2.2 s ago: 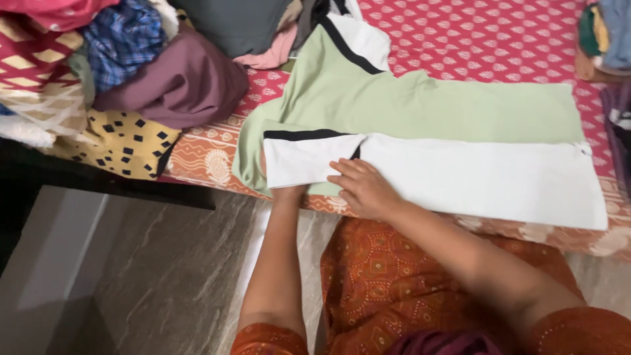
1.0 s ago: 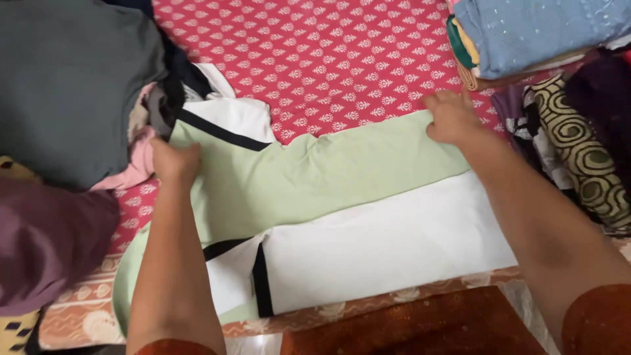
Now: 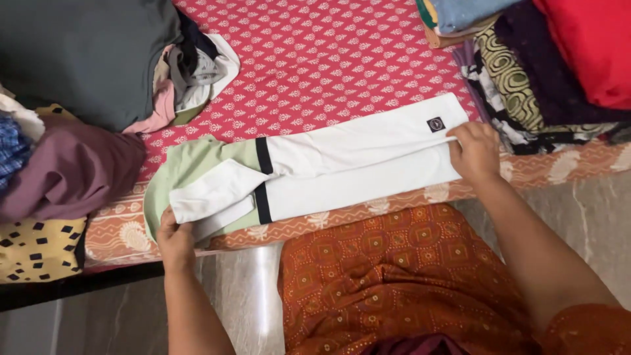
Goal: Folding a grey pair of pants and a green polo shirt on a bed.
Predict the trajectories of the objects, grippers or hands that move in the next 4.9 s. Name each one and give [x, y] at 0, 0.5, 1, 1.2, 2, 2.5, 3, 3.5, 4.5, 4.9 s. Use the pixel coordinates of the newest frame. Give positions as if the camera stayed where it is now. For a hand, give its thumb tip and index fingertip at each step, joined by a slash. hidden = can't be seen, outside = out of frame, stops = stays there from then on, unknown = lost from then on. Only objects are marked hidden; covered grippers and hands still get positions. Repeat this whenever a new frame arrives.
green and white polo shirt: [311, 173] [312, 178] [324, 177] [330, 178] [318, 181] [316, 175] [312, 176] [304, 175] stops
left hand: [190, 220]/[189, 208] [198, 234]/[198, 221] [188, 160]/[184, 152] [201, 163]/[201, 150] [157, 162]/[163, 170] [171, 172]/[153, 166] [258, 177]/[233, 158] [252, 180]/[223, 160] [202, 193]/[204, 184] [222, 179]/[213, 164]
right hand: [454, 141]/[449, 137] [450, 139]/[440, 134] [388, 129]/[386, 118] [389, 128]/[393, 117] [412, 114]/[428, 113] [429, 111]/[434, 104] [366, 144]/[380, 116] [442, 133]/[468, 120] [443, 133]/[444, 130] [446, 135]/[446, 131]

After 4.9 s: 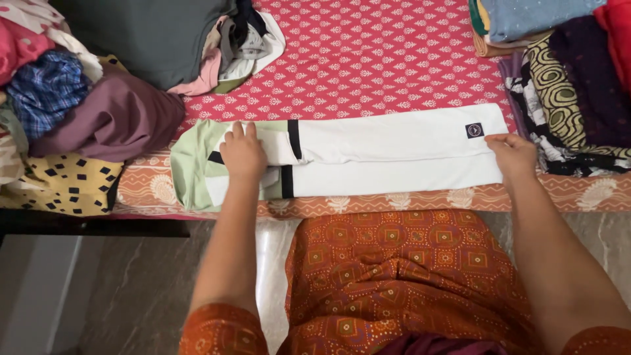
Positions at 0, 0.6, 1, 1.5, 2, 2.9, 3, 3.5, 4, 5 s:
green and white polo shirt: [340, 158] [338, 157] [341, 156] [344, 155] [435, 142] [339, 157] [340, 156] [337, 161] [342, 159] [373, 156]
left hand: [258, 144]/[252, 128] [218, 163]/[203, 158] [240, 156]/[228, 147] [292, 158]/[267, 135] [386, 166]/[359, 138] [289, 159]/[270, 130] [284, 161]/[270, 137] [285, 146]/[274, 142] [293, 148]/[287, 128] [350, 139]/[359, 137]
right hand: [487, 141]/[488, 137] [487, 139]/[487, 137] [489, 141]/[490, 138] [502, 109]/[502, 79] [596, 39]/outside [384, 142]/[394, 119] [381, 146]/[390, 124] [353, 143]/[357, 121] [410, 139]/[432, 124] [378, 150]/[374, 105]

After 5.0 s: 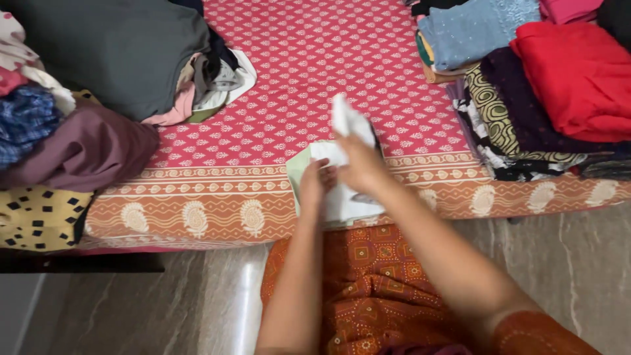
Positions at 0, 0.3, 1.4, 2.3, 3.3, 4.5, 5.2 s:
green and white polo shirt: [340, 176] [331, 172] [330, 179] [340, 112] [364, 175] stops
left hand: [319, 162]/[328, 160] [300, 164]/[312, 168] [328, 173]/[314, 152] [283, 183]/[289, 169] [339, 160]/[328, 161] [314, 167]/[316, 160] [301, 159]/[297, 162]
right hand: [343, 170]/[335, 130] [316, 204]/[307, 170] [342, 160]/[358, 135] [352, 149]/[362, 114] [369, 168]/[367, 158] [342, 165]/[340, 145] [352, 160]/[348, 146]

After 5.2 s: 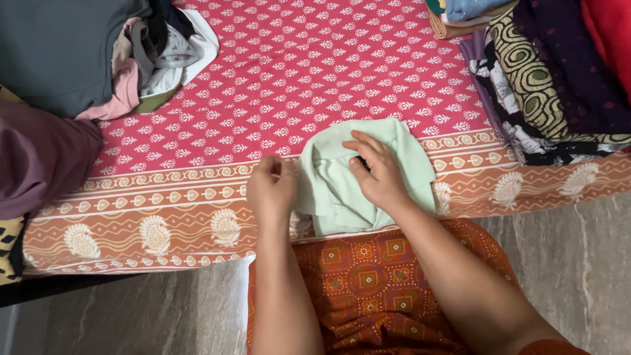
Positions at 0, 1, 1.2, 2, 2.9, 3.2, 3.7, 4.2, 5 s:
left hand: [288, 163]/[284, 166] [316, 149]/[307, 134] [308, 146]/[303, 141] [317, 140]/[313, 140] [327, 219]/[342, 192] [359, 201]/[356, 189] [370, 185]/[366, 175] [360, 184]/[360, 169] [354, 193]/[352, 174]
right hand: [352, 161]/[346, 143] [396, 130]/[402, 121] [412, 125]/[412, 125] [407, 123]/[407, 127] [409, 188]/[393, 176] [398, 197]/[387, 186] [394, 189]/[387, 186] [367, 176]/[369, 169] [364, 170]/[371, 156]

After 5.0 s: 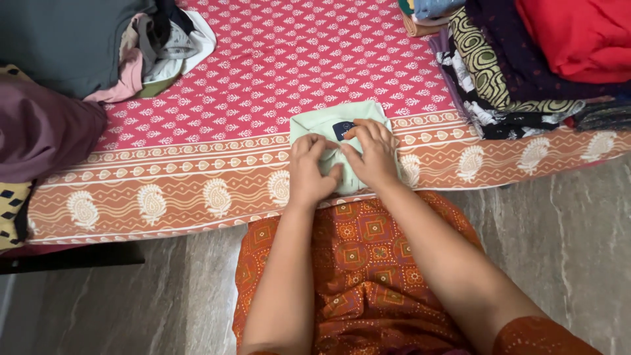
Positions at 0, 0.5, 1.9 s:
green and white polo shirt: [342, 148] [345, 150] [348, 164]
left hand: [335, 164]/[332, 147] [329, 167]/[328, 161] [324, 161]/[310, 149]
right hand: [344, 147]/[350, 135] [346, 168]/[355, 138] [367, 148]/[366, 144]

